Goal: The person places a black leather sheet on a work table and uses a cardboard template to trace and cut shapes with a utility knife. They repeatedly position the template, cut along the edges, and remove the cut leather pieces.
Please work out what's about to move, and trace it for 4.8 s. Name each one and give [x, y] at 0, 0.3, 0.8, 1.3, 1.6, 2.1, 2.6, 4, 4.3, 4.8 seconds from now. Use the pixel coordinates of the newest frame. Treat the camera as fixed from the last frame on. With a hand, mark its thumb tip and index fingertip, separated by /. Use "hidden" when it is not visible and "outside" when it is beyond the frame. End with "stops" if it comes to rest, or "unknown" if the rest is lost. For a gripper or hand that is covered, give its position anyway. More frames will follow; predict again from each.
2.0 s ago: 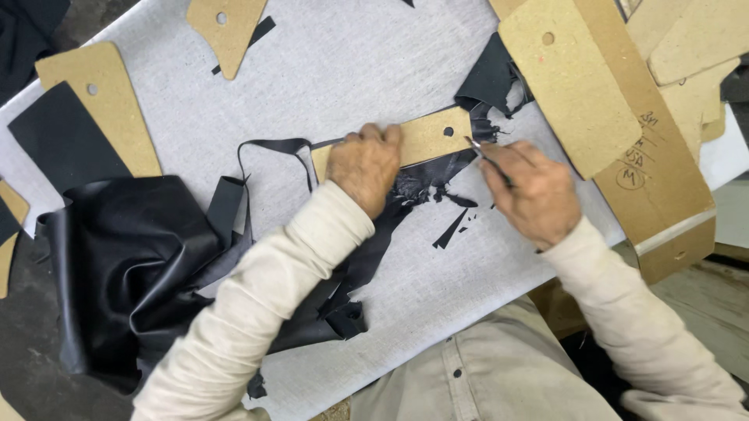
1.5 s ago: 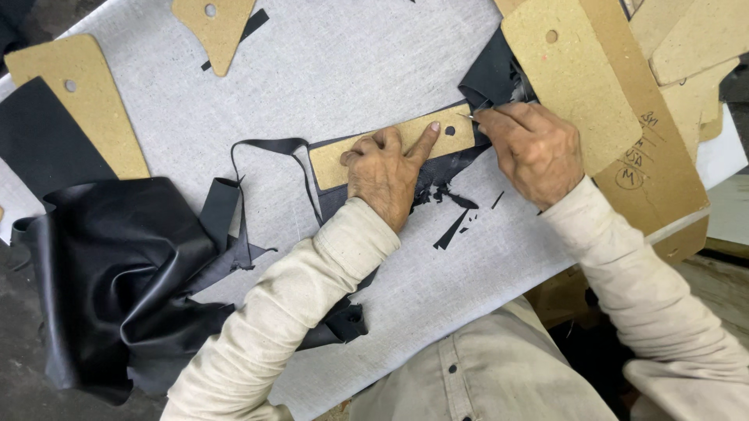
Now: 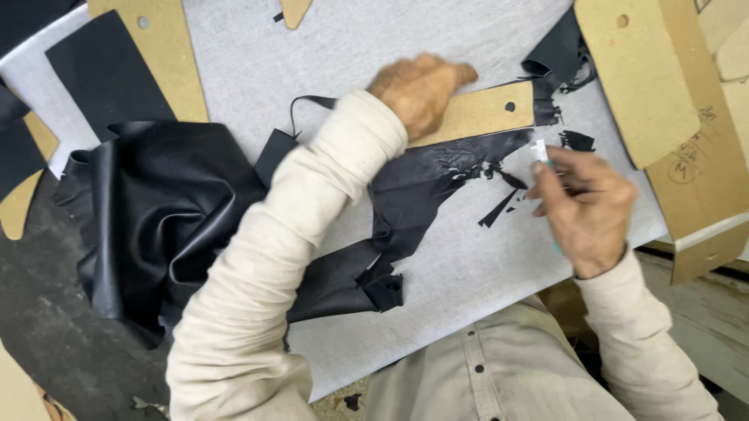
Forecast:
utility knife with teal handle: [544, 170] [429, 144] [445, 103] [488, 127] [513, 127] [583, 162] [504, 179] hidden hidden [306, 313]
narrow rectangular cardboard template: [468, 115] [468, 115] [462, 121] [441, 119] [468, 105] [567, 121] [550, 162] stops
large black leather sheet: [176, 222] [176, 222] [176, 222] [176, 222] [176, 222] [194, 234] [189, 254] [326, 227] [332, 157] [247, 226]
cut black leather strip: hidden hidden hidden hidden [450, 116] [454, 108] [382, 121] [156, 320] [67, 387] [174, 411]
right hand: [544, 170]/[543, 156] [430, 145]/[432, 131] [403, 130]/[393, 111] [478, 138]/[491, 90] [488, 146]/[515, 101] [541, 163]/[563, 159] [459, 171]/[480, 131] [581, 105]/[595, 87] [492, 160]/[512, 130] [301, 328]/[243, 292]

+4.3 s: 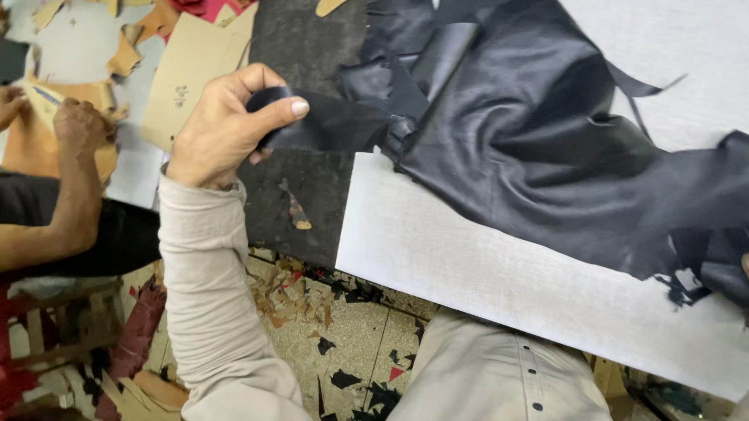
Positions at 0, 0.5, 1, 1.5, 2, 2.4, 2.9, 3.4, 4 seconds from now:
utility knife with teal handle: hidden [486, 215] [612, 201] outside [748, 333] [688, 311] [737, 249] outside [683, 330]
large black leather sheet: [550, 134] [520, 112] [500, 117] [527, 135] [547, 145] [518, 148] [502, 150] [532, 132] [531, 133]
cut black leather strip: [314, 122] [349, 199] [245, 178] [302, 184] stops
left hand: [295, 109]/[286, 110] [352, 198]/[360, 193] [235, 158]/[235, 157] [495, 231]/[495, 189] [630, 222]/[628, 217] [459, 232]/[442, 206] [431, 200]/[423, 176] [508, 244]/[499, 210] [602, 312]/[606, 301]
right hand: [696, 246]/[742, 235] [461, 225]/[464, 159] [560, 190]/[559, 185] [710, 343]/[740, 327] [707, 304]/[748, 284] [648, 290]/[683, 252] [719, 237]/[725, 238] outside [652, 300]/[658, 288]

